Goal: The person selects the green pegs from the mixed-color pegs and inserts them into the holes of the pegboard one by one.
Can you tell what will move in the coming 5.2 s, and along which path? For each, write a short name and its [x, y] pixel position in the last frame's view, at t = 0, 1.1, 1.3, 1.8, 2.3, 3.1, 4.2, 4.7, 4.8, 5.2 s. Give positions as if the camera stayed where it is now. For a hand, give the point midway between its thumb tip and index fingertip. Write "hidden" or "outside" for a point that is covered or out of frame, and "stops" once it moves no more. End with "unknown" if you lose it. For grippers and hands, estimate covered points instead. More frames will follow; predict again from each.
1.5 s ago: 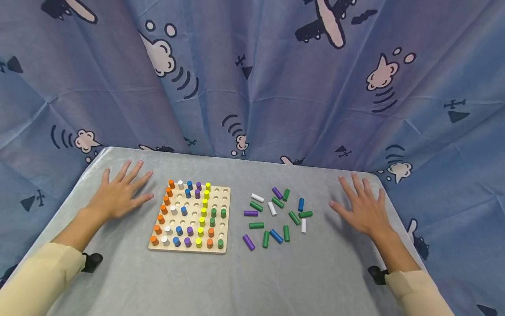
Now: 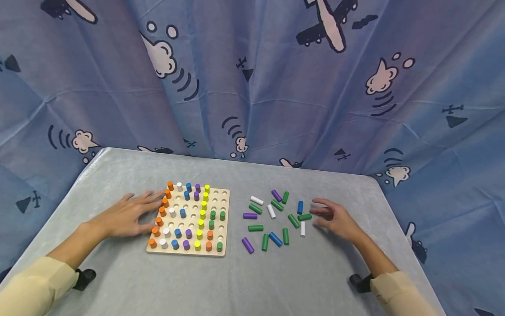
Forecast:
green peg: [305, 217] [304, 216] [304, 217] [299, 214] [291, 211] [260, 193] [220, 188] [217, 188] stops
right hand: [320, 210] [315, 212] [315, 212] [309, 207] [299, 205] [268, 187] [230, 180] [225, 182] stops

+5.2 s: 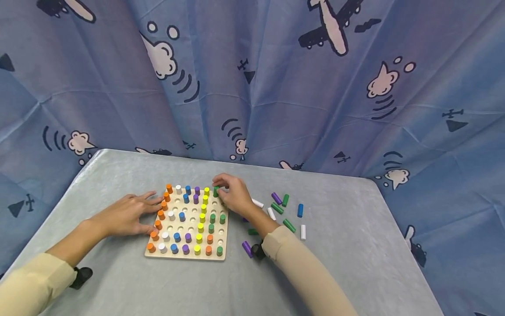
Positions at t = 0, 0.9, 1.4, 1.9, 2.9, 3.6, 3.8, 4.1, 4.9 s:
green peg: [285, 200] [285, 200] [285, 200] [285, 200] [287, 202] [289, 201] [287, 200] [286, 198] [259, 190]
right hand: [223, 185] [250, 184] [288, 188] [296, 196] [297, 198] [300, 196] [297, 195] [294, 193] [268, 184]

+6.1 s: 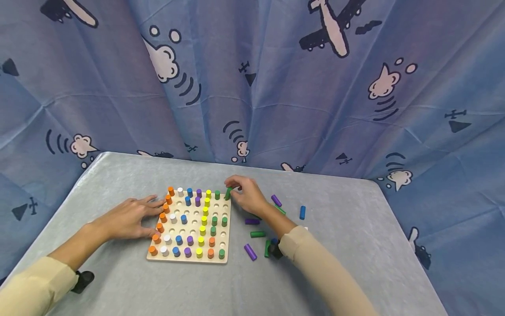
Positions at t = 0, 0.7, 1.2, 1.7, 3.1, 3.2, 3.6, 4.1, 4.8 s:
right hand: [236, 187] [233, 193] [246, 190] [276, 193] [292, 212] [292, 212] [293, 210] [292, 206] [285, 204]

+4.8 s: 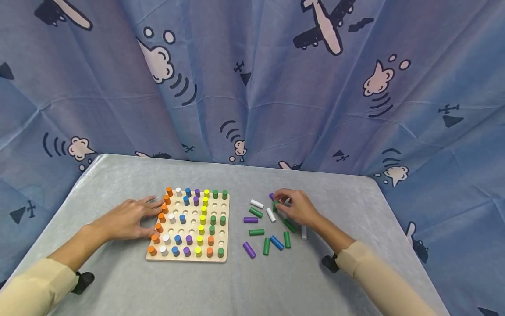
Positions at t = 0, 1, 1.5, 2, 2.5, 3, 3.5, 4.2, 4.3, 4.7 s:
green peg: [275, 205] [234, 197] [221, 199] [217, 198] [215, 201] stops
right hand: [283, 202] [242, 190] [229, 193] [225, 193] [223, 194] [221, 198] [223, 196] [272, 198] [279, 201] [295, 217]

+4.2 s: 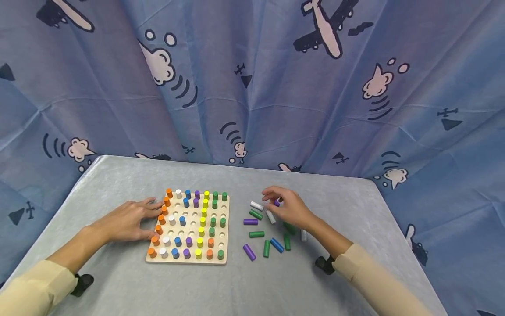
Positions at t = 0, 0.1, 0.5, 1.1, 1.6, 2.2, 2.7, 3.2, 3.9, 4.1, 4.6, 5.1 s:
green peg: [290, 228] [290, 228] [290, 228] [290, 227] [289, 225] [288, 222] [283, 220] [277, 214] [255, 201] [246, 201] [230, 203] [225, 203]
right hand: [272, 200] [279, 203] [295, 219] [299, 227] [300, 225] [297, 216] [290, 215] [282, 211] [261, 197] [253, 196] [237, 198] [232, 198]

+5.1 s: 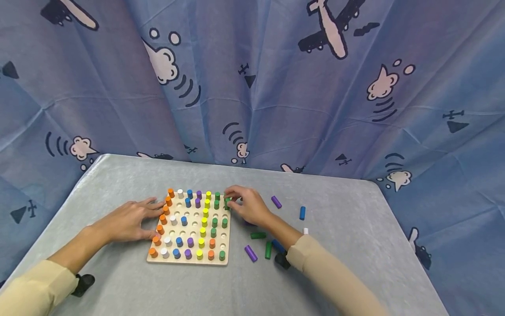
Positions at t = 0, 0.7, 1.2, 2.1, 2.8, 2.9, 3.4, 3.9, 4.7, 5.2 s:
green peg: [289, 244] [289, 244] [289, 244] [289, 244] [289, 244] [289, 244] [289, 244] [290, 243] [287, 237] [286, 231]
right hand: [234, 198] [232, 200] [232, 202] [257, 201] [295, 222] [296, 226] [295, 233] [295, 236] [296, 234] [296, 228]

